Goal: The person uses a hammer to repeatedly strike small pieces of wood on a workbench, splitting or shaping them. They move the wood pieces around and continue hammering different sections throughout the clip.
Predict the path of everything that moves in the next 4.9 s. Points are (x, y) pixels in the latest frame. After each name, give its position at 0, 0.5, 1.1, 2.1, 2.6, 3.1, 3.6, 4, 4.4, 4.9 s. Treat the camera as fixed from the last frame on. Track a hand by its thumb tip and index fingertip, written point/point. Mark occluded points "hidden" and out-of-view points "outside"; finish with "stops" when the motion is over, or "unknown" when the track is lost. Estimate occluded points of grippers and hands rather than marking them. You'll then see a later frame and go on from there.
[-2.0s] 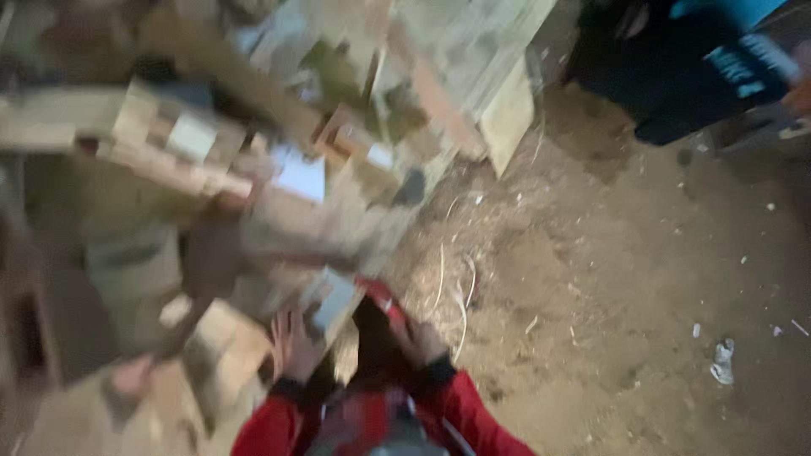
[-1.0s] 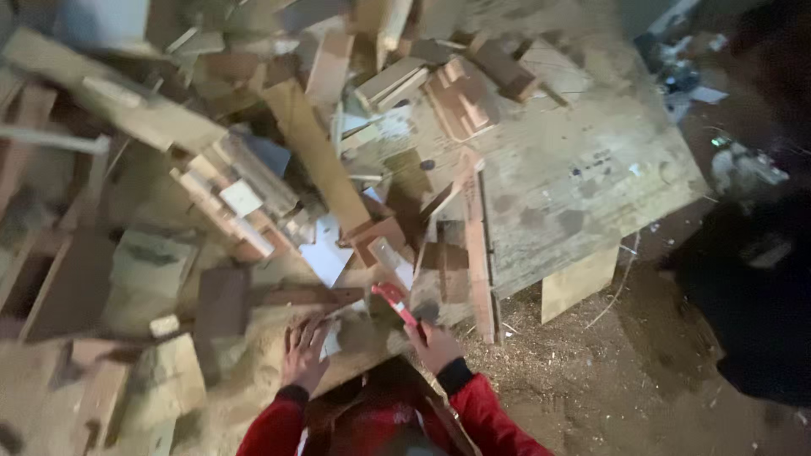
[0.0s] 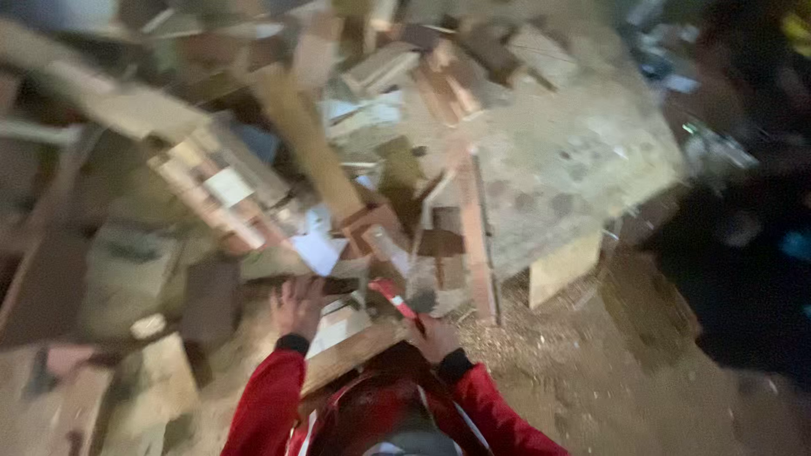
red claw hammer: (398, 303) (397, 305) (389, 291) (419, 194) (421, 169) (385, 71) (422, 130) (424, 129) (423, 171) (381, 319)
light tan wood block: hidden hidden (352, 129) (352, 129) (352, 129) (354, 96) (381, 83) (381, 83) (381, 83) hidden
small flat wood offcut: hidden hidden hidden hidden (281, 391) (285, 388) (291, 380) (306, 376) (319, 435) (319, 435)
left hand: (322, 298)/(321, 276) (313, 305)/(310, 280) (347, 315)/(340, 298) (345, 350)/(333, 325) (302, 341)/(293, 332) (304, 340)/(296, 338) (306, 339)/(301, 332) (310, 342)/(307, 333) (359, 345)/(337, 308) (335, 370)/(312, 339)
right hand: (409, 323)/(419, 326) (410, 329)/(420, 329) (397, 316)/(407, 315) (413, 213)/(429, 221) (431, 186)/(445, 188) (395, 99)/(406, 92) (423, 165)/(442, 165) (433, 162)/(447, 158) (435, 202)/(448, 196) (386, 347)/(397, 341)

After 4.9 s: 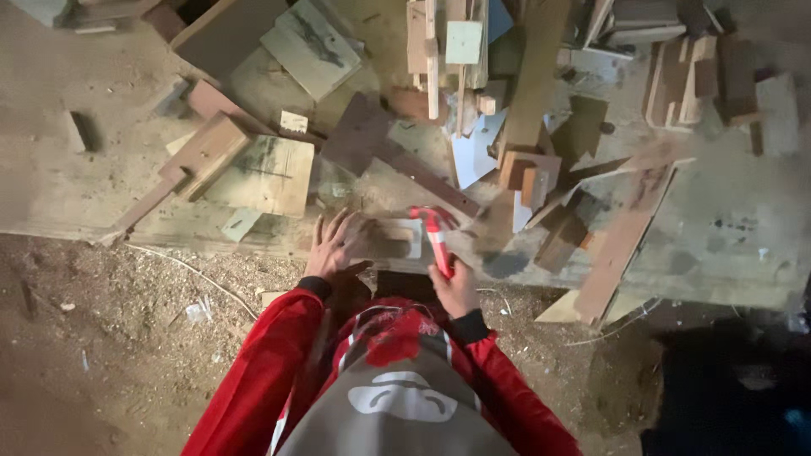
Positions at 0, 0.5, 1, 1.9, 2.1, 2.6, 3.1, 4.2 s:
red claw hammer: (437, 239) (354, 248) (320, 269) outside outside outside outside (338, 213)
short narrow wooden stick: hidden hidden hidden hidden hidden hidden outside (291, 211)
left hand: (371, 262)/(369, 223) (327, 287)/(327, 279) (214, 289)/(215, 281) outside outside outside outside (269, 231)/(275, 222)
right hand: (431, 266)/(440, 266) (350, 282)/(357, 279) (319, 286)/(325, 281) (1, 96)/(23, 94) outside outside outside (332, 232)/(341, 244)

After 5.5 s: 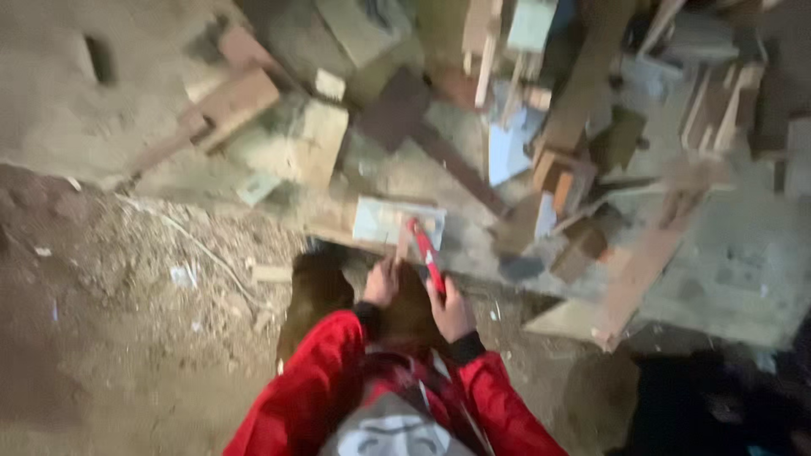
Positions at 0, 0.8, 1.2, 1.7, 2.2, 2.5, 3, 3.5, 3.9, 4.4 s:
red claw hammer: (427, 255) (444, 248) (422, 240) (437, 234) (470, 235) (424, 239) (466, 240) (454, 232) (464, 235) (456, 227)
short narrow wooden stick: (400, 246) (398, 230) (396, 228) (400, 225) (398, 220) (398, 235) (403, 223) (401, 219) (401, 219) (396, 212)
left hand: (397, 240)/(392, 234) (395, 249)/(397, 253) (394, 245)/(394, 250) (394, 244)/(397, 247) (394, 244)/(395, 247) (394, 242)/(395, 250) (395, 244)/(396, 250) (399, 237)/(397, 250) (399, 232)/(400, 255) (396, 230)/(398, 248)
right hand: (429, 273)/(439, 264) (467, 260)/(449, 267) (433, 274)/(440, 271) (444, 257)/(443, 278) (464, 256)/(457, 268) (433, 262)/(436, 259) (467, 259)/(455, 270) (465, 253)/(449, 264) (471, 249)/(452, 260) (462, 247)/(443, 262)

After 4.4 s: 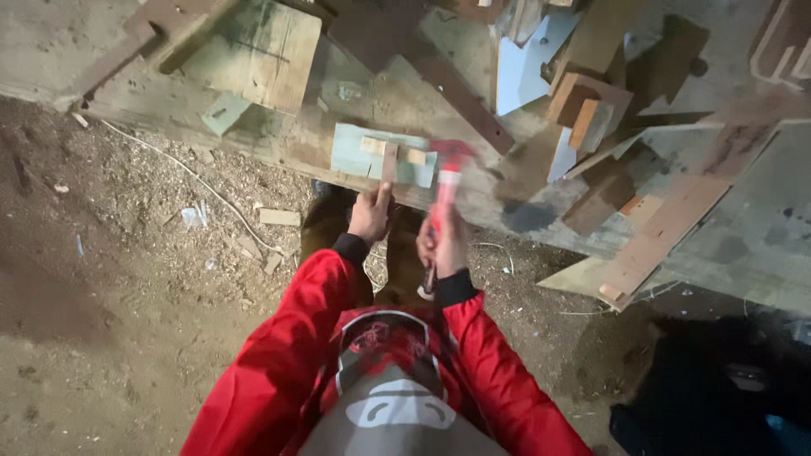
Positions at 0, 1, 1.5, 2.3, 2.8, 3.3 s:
red claw hammer: (447, 187) (420, 188) (424, 190) (443, 198) (497, 218) (506, 238)
short narrow wooden stick: (388, 168) (383, 169) (390, 172) (396, 170) (428, 198) (454, 213)
left hand: (387, 189)/(390, 209) (380, 179)/(385, 204) (387, 183)/(388, 202) (387, 178)/(386, 195) (428, 203)/(427, 225) (455, 226)/(437, 219)
right hand: (452, 211)/(432, 226) (429, 219)/(415, 233) (432, 219)/(419, 233) (434, 217)/(421, 231) (488, 241)/(475, 250) (497, 260)/(492, 269)

